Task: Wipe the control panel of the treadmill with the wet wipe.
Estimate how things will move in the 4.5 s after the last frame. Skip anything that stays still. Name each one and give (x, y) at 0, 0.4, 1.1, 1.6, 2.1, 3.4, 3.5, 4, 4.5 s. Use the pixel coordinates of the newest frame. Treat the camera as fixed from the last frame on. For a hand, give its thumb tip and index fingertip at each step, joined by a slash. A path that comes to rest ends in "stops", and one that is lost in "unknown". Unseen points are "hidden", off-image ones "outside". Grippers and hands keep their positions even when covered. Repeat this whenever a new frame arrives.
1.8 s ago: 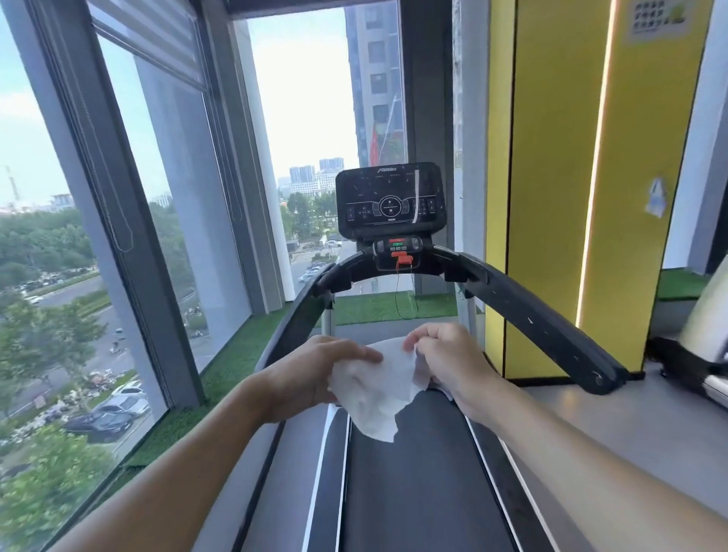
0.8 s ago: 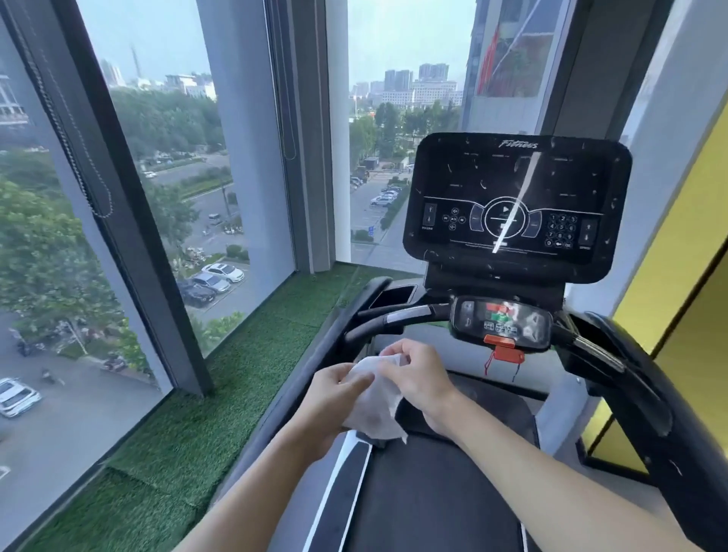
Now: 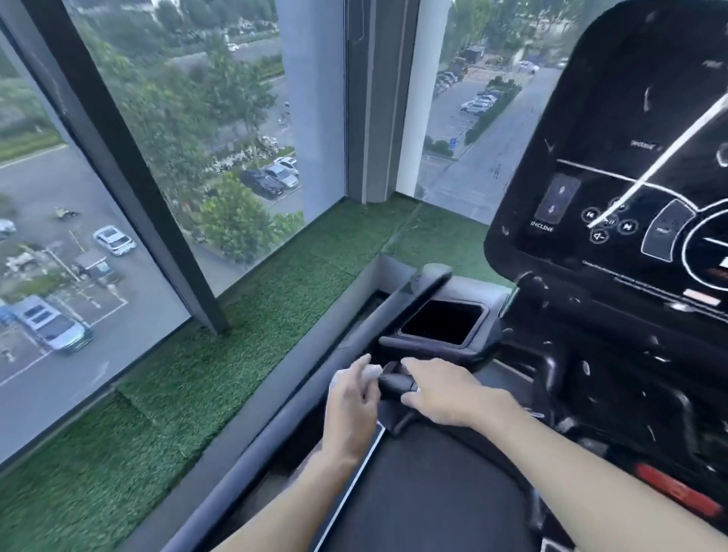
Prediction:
white wet wipe: (371, 374) (360, 376) (360, 373) (385, 382) (366, 374) (370, 387) (373, 388) (382, 371) (370, 374)
left hand: (371, 379)/(377, 364) (381, 401)/(388, 368) (392, 404)/(401, 364) (388, 460)/(400, 379) (370, 435)/(365, 366) (388, 459)/(379, 381) (383, 462)/(377, 382) (373, 416)/(384, 369) (391, 434)/(388, 368)
right hand: (405, 394)/(409, 374) (401, 393)/(401, 340) (405, 398)/(411, 358) (417, 385)/(416, 365) (420, 385)/(413, 360) (417, 374)/(408, 350) (425, 372)/(417, 358) (406, 333)/(400, 345) (406, 334)/(403, 349)

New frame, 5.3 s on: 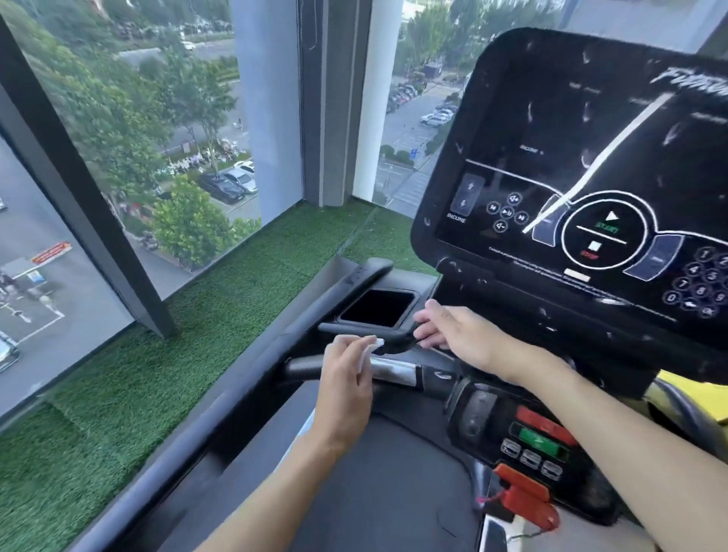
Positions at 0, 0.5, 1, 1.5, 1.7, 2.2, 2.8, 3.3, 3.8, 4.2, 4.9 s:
white wet wipe: (370, 351) (421, 360) (391, 357) (406, 366) (402, 376) (413, 360) (407, 372) (406, 368) (381, 364) (400, 352) (727, 494)
left hand: (364, 353)/(377, 339) (424, 394)/(453, 367) (400, 398)/(424, 354) (421, 407)/(451, 367) (392, 432)/(435, 380) (433, 400)/(455, 368) (402, 413)/(433, 365) (417, 405)/(449, 366) (405, 388)/(432, 352) (375, 372)/(400, 338) (641, 436)/(649, 435)
right hand: (425, 300)/(412, 321) (482, 347)/(465, 362) (472, 344)/(457, 361) (472, 341)/(486, 395) (472, 342)/(482, 396) (471, 343)/(470, 389) (474, 341)/(497, 394) (471, 345)/(489, 397) (473, 344)/(493, 395) (475, 346)/(498, 391) outside

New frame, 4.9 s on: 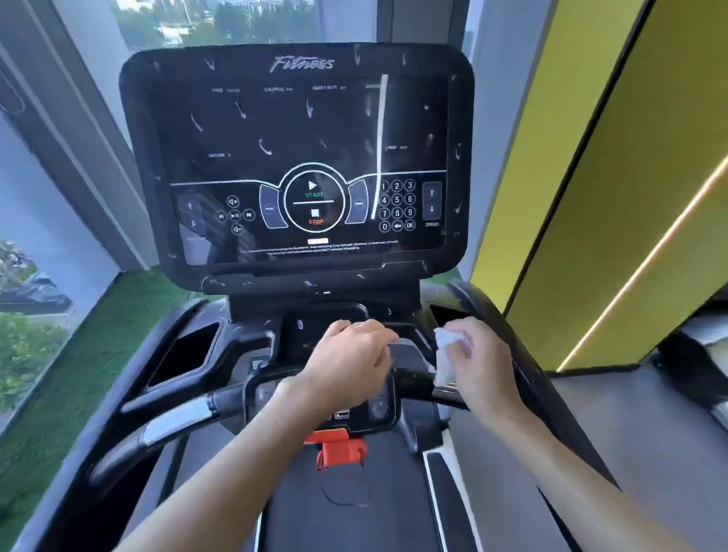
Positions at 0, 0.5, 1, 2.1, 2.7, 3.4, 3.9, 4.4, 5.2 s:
white wet wipe: (447, 351) (421, 366) (407, 408) hidden (434, 377) (484, 380) (496, 393) (511, 396) (501, 411)
left hand: (381, 345)/(395, 339) (385, 353)/(378, 374) (390, 351)/(383, 372) (389, 350)/(385, 370) (389, 349)/(380, 371) (407, 355)/(402, 370) (495, 389)/(505, 347) (502, 398)/(490, 389) (501, 396)/(494, 389)
right hand: (457, 342)/(446, 331) (443, 388)/(423, 364) (423, 428)/(406, 377) (421, 383)/(397, 365) (421, 411)/(405, 367) (501, 403)/(485, 363) (504, 418)/(495, 387) (527, 418)/(502, 390) (510, 455)/(505, 402)

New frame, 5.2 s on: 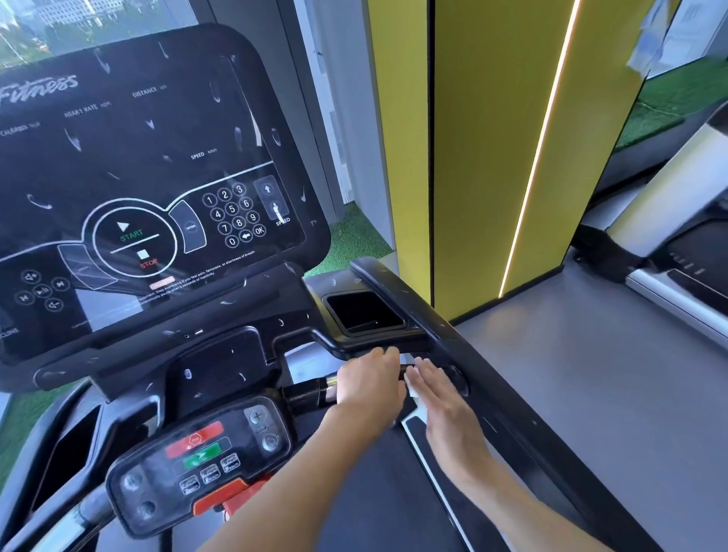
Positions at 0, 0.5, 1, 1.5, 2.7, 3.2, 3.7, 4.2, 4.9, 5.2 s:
white wet wipe: (412, 380) (414, 367) (421, 379) (432, 379) (431, 364) (400, 367) (274, 395) (254, 400) (125, 472) (126, 512)
left hand: (399, 370)/(392, 367) (394, 376)/(389, 367) (392, 380)/(389, 370) (391, 384)/(390, 366) (375, 379)/(390, 360) (278, 377)/(291, 361) (176, 432)/(210, 392) (128, 466)/(174, 411) (84, 482)/(120, 428) (80, 447)/(120, 430)
right hand: (432, 418)/(411, 371) (433, 390)/(411, 366) (421, 419)/(406, 369) (425, 384)/(434, 366) (448, 373)/(444, 381) (411, 365)/(411, 380) (282, 406)/(265, 391) (269, 411)/(253, 408) (131, 476)/(129, 479) (148, 513)/(134, 521)

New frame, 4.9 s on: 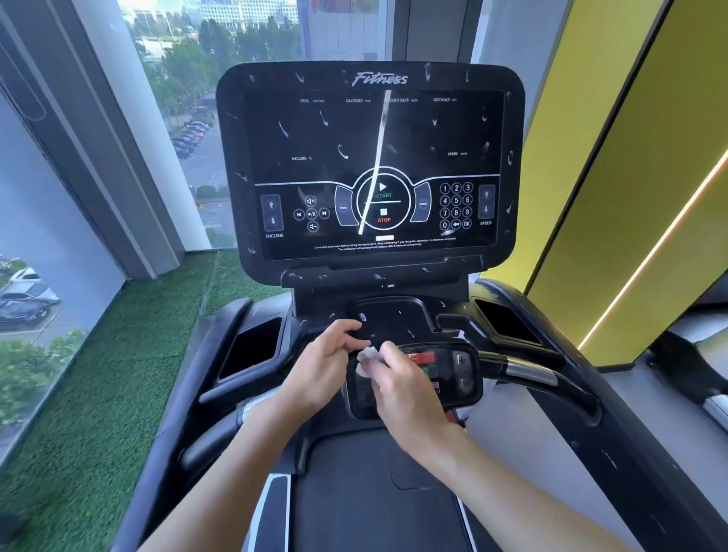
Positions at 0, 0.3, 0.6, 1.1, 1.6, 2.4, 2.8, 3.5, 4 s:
white wet wipe: (366, 361) (357, 391) (454, 372) (360, 369) (419, 364) (341, 362) (273, 324) (256, 313) (253, 306)
left hand: (338, 356)/(363, 329) (351, 329)/(368, 329) (349, 331)/(366, 334) (349, 333)/(367, 337) (353, 333)/(367, 338) (326, 329)/(344, 324) (264, 310)/(266, 307) (248, 330)/(257, 328) (260, 320)/(252, 303)
right hand: (372, 365)/(366, 367) (375, 398)/(361, 401) (456, 388)/(450, 380) (352, 383)/(342, 383) (402, 369)/(403, 378) (345, 340)/(333, 332) (301, 310)/(286, 299) (279, 341)/(278, 325) (284, 348)/(304, 344)

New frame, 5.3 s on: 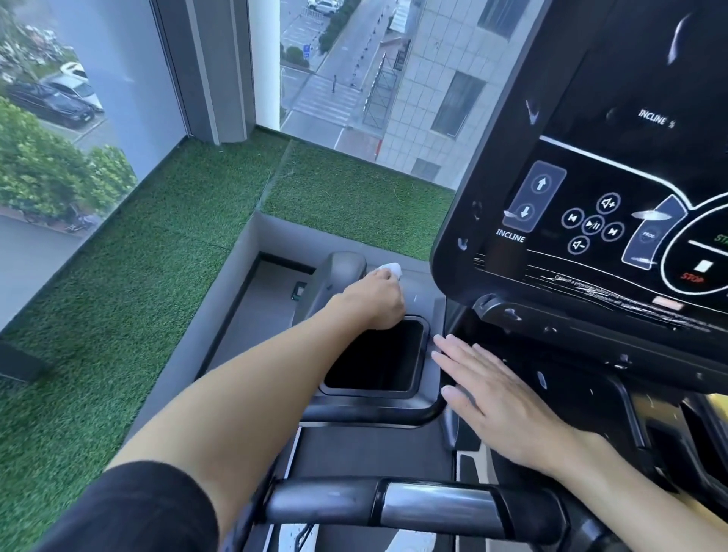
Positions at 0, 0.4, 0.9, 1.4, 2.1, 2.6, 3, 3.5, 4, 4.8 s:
white wet wipe: (391, 271) (404, 269) (395, 267) (401, 271) (405, 269) (433, 286) (431, 295) (431, 296) (438, 299) (425, 385)
left hand: (389, 290)/(383, 293) (409, 286)/(398, 290) (403, 281)/(393, 281) (401, 287)/(399, 281) (415, 283)/(399, 286) (433, 307)/(438, 304) (425, 316)/(430, 292) (418, 321)/(427, 293) (420, 327)/(435, 319) (404, 415)/(423, 395)
right hand: (445, 384)/(431, 345) (455, 379)/(438, 344) (450, 379)/(435, 343) (449, 388)/(432, 343) (446, 388)/(432, 344) (447, 387)/(431, 344) (445, 388)/(431, 343) (442, 385)/(432, 342) (474, 376)/(442, 354) (470, 379)/(443, 364)

